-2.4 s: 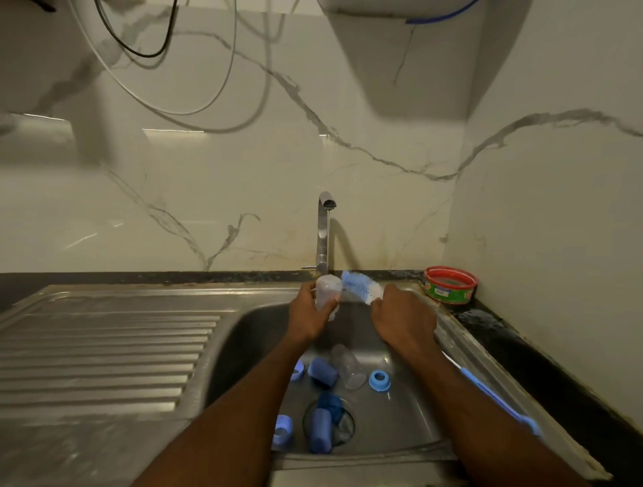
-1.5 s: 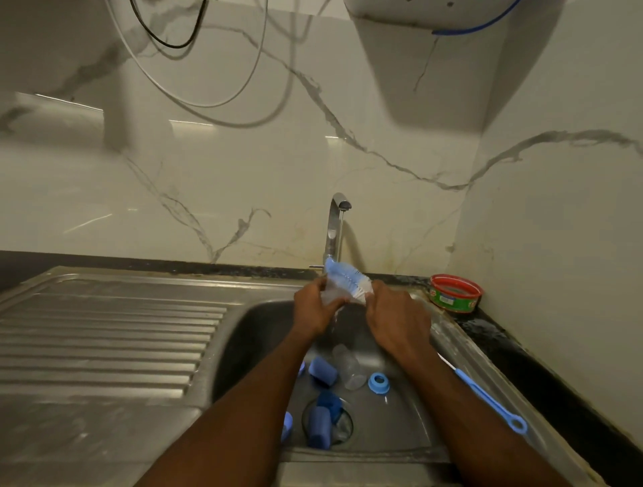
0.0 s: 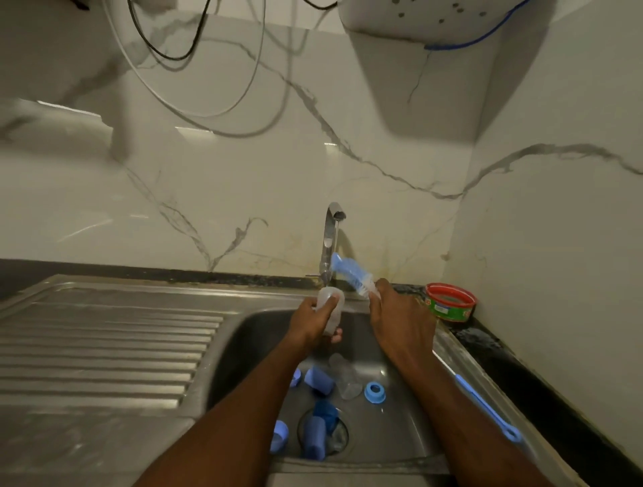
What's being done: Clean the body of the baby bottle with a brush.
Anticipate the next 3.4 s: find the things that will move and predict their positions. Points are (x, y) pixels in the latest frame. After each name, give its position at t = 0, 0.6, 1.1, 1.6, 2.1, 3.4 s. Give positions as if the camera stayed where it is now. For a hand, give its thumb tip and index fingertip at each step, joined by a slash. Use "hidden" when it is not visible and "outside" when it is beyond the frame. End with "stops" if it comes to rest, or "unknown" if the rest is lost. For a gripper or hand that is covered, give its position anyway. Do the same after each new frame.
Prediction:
small clear baby bottle: (331, 308) (328, 302) (334, 299) (337, 305) (339, 306) (340, 297)
blue and white bottle brush: (362, 280) (343, 291) (352, 282) (352, 287) (349, 292) (335, 289)
left hand: (338, 293)/(327, 301) (334, 300)/(338, 309) (335, 300)/(340, 300) (338, 308)/(335, 301) (336, 311)/(330, 289) (323, 291)/(322, 304)
right hand: (372, 292)/(381, 286) (361, 310)/(354, 277) (370, 311)/(361, 277) (363, 316)/(360, 281) (369, 312)/(362, 283) (358, 322)/(352, 283)

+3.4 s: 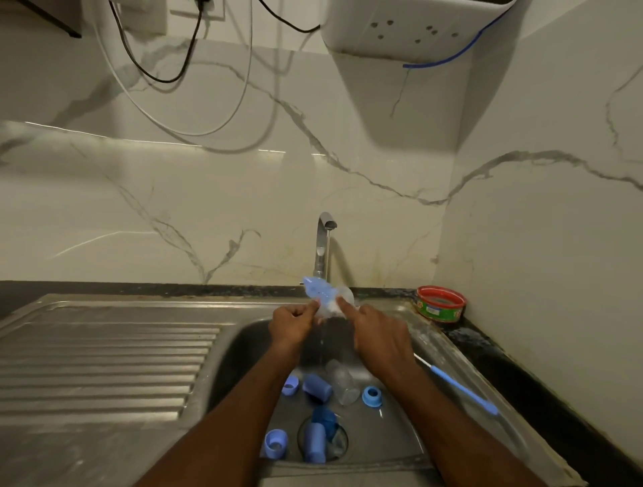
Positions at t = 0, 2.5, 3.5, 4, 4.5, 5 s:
small clear baby bottle: (335, 304) (327, 307) (329, 306) (323, 303) (338, 319) (341, 311)
blue and white bottle brush: (330, 296) (351, 299) (345, 287) (342, 284) (344, 291) (353, 287)
left hand: (317, 299)/(318, 312) (325, 316)/(318, 299) (315, 302)/(318, 318) (312, 303)/(323, 315) (327, 315)/(337, 328) (338, 315)/(335, 313)
right hand: (353, 328)/(346, 290) (367, 315)/(363, 296) (356, 316)/(354, 279) (356, 315)/(353, 277) (350, 314)/(357, 282) (356, 303)/(367, 279)

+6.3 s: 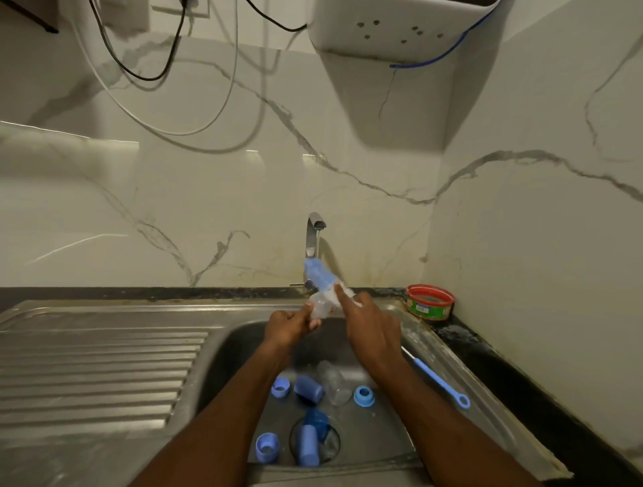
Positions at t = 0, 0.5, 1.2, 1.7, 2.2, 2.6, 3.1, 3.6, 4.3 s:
small clear baby bottle: (320, 305) (307, 298) (325, 309) (311, 319) (306, 325) (304, 326) (323, 327) (302, 308) (325, 310)
blue and white bottle brush: (329, 284) (311, 288) (325, 290) (321, 300) (314, 309) (313, 313) (322, 299) (326, 302) (348, 309)
left hand: (311, 303)/(315, 321) (303, 299)/(321, 308) (319, 301)/(313, 293) (330, 331)/(311, 313) (315, 329)/(299, 317) (304, 335)/(290, 326) (321, 341)/(316, 315) (318, 314)/(302, 309) (335, 324)/(317, 305)
right hand: (348, 315)/(344, 282) (342, 320)/(327, 279) (330, 321)/(339, 289) (339, 313)/(344, 304) (332, 327)/(331, 305) (328, 326)/(333, 311) (337, 307)/(345, 305) (341, 314)/(336, 327) (347, 309)/(334, 314)

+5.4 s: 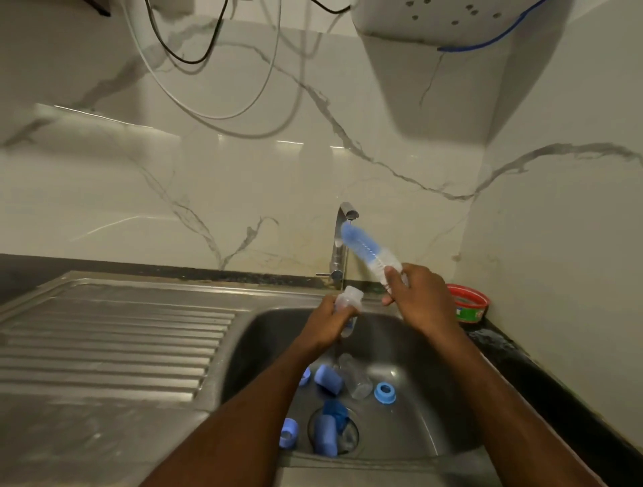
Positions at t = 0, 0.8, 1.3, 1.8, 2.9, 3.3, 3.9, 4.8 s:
small clear baby bottle: (349, 307) (353, 316) (353, 299) (352, 315) (340, 313) (338, 313) (336, 312) (353, 316)
blue and white bottle brush: (376, 257) (364, 293) (374, 291) (357, 292) (357, 300) (355, 301) (361, 299) (366, 295)
left hand: (355, 306)/(347, 299) (359, 328)/(352, 306) (367, 312)/(357, 292) (364, 320)/(350, 306) (352, 312)/(343, 314) (345, 320)/(332, 310) (349, 309)/(339, 317) (368, 325)/(349, 312)
right hand: (390, 266)/(391, 274) (381, 298)/(388, 303) (387, 304)/(386, 321) (374, 302)/(380, 299) (374, 307)/(379, 307) (377, 313)/(379, 311) (373, 306)/(382, 306) (382, 311)/(388, 309)

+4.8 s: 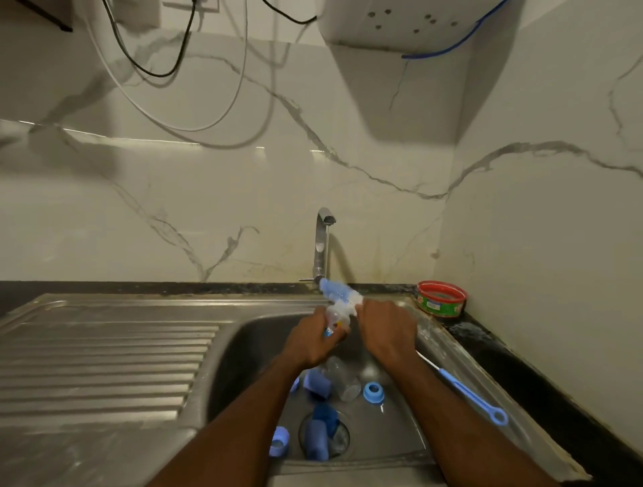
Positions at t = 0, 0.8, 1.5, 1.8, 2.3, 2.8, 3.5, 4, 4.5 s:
small clear baby bottle: (337, 319) (327, 313) (321, 322) (328, 322) (334, 325) (337, 323) (331, 330) (328, 329) (327, 322)
blue and white bottle brush: (348, 297) (347, 295) (345, 315) (346, 308) (350, 311) (351, 309) (356, 344) (361, 328) (362, 321)
left hand: (351, 327)/(333, 315) (338, 317)/(319, 315) (326, 334)/(317, 326) (333, 335)/(321, 326) (340, 340)/(325, 320) (340, 338)/(327, 322) (339, 346)/(328, 328) (337, 340)/(320, 325) (336, 331)/(322, 319)
right hand: (364, 313)/(370, 309) (364, 301)/(372, 308) (356, 318)/(368, 320) (358, 312)/(368, 316) (361, 318)/(372, 316) (365, 321)/(372, 326) (372, 351)/(377, 350) (374, 332)/(380, 334) (381, 333)/(384, 331)

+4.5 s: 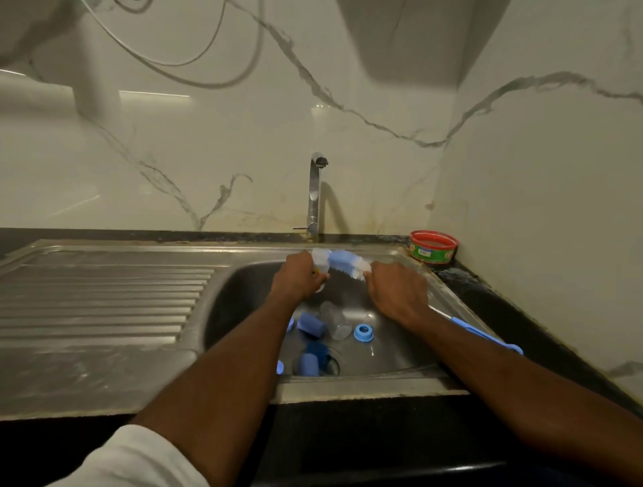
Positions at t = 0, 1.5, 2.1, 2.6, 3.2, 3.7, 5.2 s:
small clear baby bottle: (320, 266) (325, 274) (331, 280) (335, 276) (325, 272) (315, 268) (296, 260)
blue and white bottle brush: (353, 264) (337, 254) (339, 259) (337, 249) (338, 250) (348, 241) (378, 266)
left hand: (328, 274)/(314, 264) (327, 281)/(316, 278) (338, 282)/(324, 275) (341, 282)/(328, 273) (325, 277)/(313, 262) (314, 277)/(305, 268) (302, 291)/(309, 266)
right hand: (371, 274)/(374, 273) (360, 270)/(359, 260) (365, 270)/(362, 267) (359, 262)/(358, 261) (351, 250)/(358, 249) (356, 234)/(371, 230) (386, 259)/(400, 249)

